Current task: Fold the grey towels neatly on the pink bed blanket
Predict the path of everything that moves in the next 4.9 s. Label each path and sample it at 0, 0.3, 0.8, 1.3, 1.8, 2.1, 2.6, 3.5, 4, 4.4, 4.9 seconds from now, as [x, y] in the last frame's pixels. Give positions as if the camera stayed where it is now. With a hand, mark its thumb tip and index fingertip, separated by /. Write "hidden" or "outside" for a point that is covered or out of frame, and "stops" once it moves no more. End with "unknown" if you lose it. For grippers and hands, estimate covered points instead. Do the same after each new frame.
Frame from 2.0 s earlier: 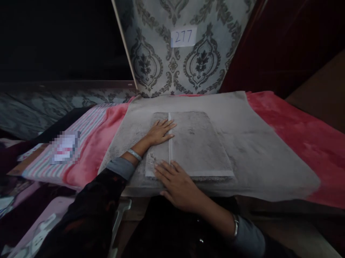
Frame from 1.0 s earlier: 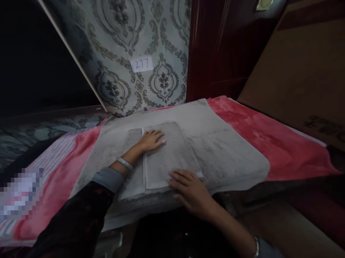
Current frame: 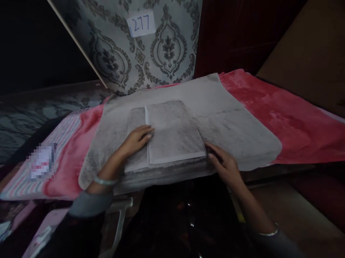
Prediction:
left hand: [150, 136]/[154, 130] [128, 163]/[125, 154] [132, 173]/[133, 155] [131, 171]/[132, 156] [129, 171]/[132, 158] [128, 171]/[133, 160] [138, 139]/[139, 133] [148, 113]/[147, 106] [167, 123]/[167, 113] [166, 124]/[166, 113] [154, 120]/[154, 112]
right hand: [209, 154]/[204, 144] [201, 149]/[200, 137] [202, 159]/[197, 145] [202, 154]/[196, 143] [207, 154]/[199, 141] [206, 156]/[197, 140] [201, 156]/[189, 143] [191, 157]/[185, 151] [164, 157]/[156, 143] [170, 175]/[158, 160] [145, 164]/[138, 151]

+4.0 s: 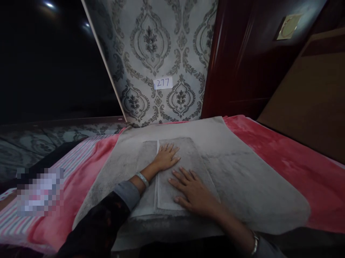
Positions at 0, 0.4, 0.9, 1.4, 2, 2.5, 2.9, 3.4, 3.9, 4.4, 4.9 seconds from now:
left hand: [179, 159]/[179, 148] [178, 160]/[178, 148] [167, 154]/[167, 146] [165, 154]/[165, 147] [172, 200]/[175, 183] [175, 195]/[175, 177] [182, 202]/[181, 180] [181, 203]/[182, 183] [185, 214]/[181, 187] [190, 214]/[180, 189] [186, 214]/[180, 190]
right hand: [175, 200]/[168, 181] [183, 228]/[170, 204] [154, 208]/[148, 190] [165, 240]/[156, 211] [194, 205]/[188, 187] [192, 173]/[188, 161] [170, 158]/[168, 148] [171, 146]/[170, 140] [160, 151]/[158, 144] [162, 143]/[162, 143] [162, 143]/[160, 142]

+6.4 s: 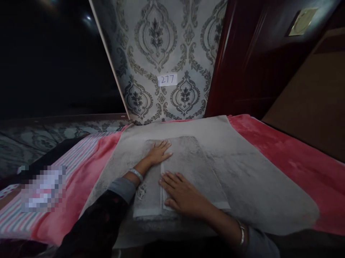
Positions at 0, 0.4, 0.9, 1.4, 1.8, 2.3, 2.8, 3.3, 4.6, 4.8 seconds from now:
left hand: [171, 154]/[171, 144] [170, 150]/[169, 142] [164, 169]/[167, 157] [164, 168]/[167, 157] [162, 166]/[165, 155] [183, 189]/[184, 171] [195, 155]/[196, 146] [194, 145]/[193, 138] [179, 219]/[178, 191] [178, 215]/[178, 194]
right hand: [164, 203]/[158, 182] [171, 230]/[161, 203] [155, 225]/[147, 202] [163, 235]/[151, 214] [178, 233]/[167, 210] [204, 209]/[195, 189] [206, 211]/[198, 194] [207, 212]/[199, 195] [209, 215]/[200, 197] [213, 213]/[210, 191]

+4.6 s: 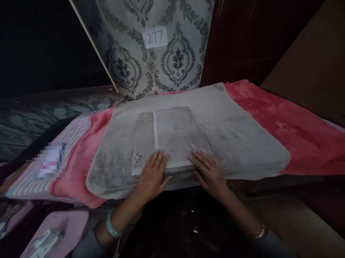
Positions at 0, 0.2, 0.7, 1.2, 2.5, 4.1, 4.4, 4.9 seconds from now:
folded grey towel: [170, 138] [170, 138] [169, 139] [168, 132] [168, 139] [162, 140] stops
left hand: [171, 175]/[169, 154] [169, 171]/[169, 156] [175, 169]/[176, 155] [164, 150]/[171, 145] [140, 123]/[138, 130] [136, 127]/[135, 130] [138, 130]/[137, 132] [141, 136]/[138, 136]
right hand: [195, 168]/[187, 156] [199, 168]/[196, 151] [211, 158]/[199, 151] [209, 149]/[212, 133] [203, 117]/[201, 126] [199, 137]/[199, 128] [199, 136]/[200, 125] [194, 117]/[194, 113]

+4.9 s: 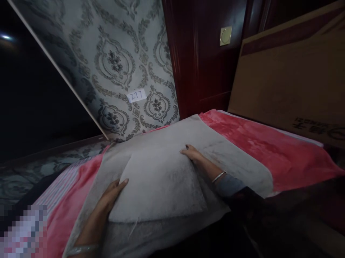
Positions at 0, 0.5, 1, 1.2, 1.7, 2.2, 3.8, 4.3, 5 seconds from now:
folded grey towel: [156, 179] [149, 165] [168, 164] [166, 167] [163, 168] [165, 166] [164, 168] stops
left hand: [131, 181]/[129, 182] [131, 125]/[130, 125] [143, 172]/[141, 162] [121, 192]/[120, 188] [148, 193]/[149, 186] [147, 190]/[148, 190] [136, 180]/[133, 174] unknown
right hand: [180, 151]/[180, 147] [194, 160]/[193, 157] [197, 187]/[194, 178] [194, 186]/[192, 176] [188, 186]/[187, 180] [176, 197]/[172, 181] [188, 198]/[177, 183] [189, 198]/[191, 175] [190, 182]/[191, 168]

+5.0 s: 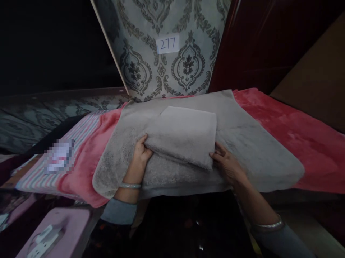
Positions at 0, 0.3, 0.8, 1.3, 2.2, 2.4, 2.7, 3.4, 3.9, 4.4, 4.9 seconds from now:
folded grey towel: [183, 135] [185, 134] [187, 136] [187, 136] [186, 135] [187, 141] [188, 139] [172, 106] [178, 137] stops
left hand: [149, 136]/[149, 132] [152, 137]/[153, 134] [156, 144]/[156, 138] [153, 144]/[153, 138] [168, 150]/[166, 146] [169, 155]/[166, 151] [166, 151]/[163, 146] [151, 121]/[147, 111] [147, 155]/[149, 150] unknown
right hand: [209, 152]/[210, 141] [209, 150]/[206, 138] [217, 160]/[221, 143] [221, 170]/[214, 153] [219, 158]/[225, 147] [224, 163]/[222, 151] [223, 146]/[218, 140] [204, 97]/[200, 88] [211, 134]/[208, 134] stops

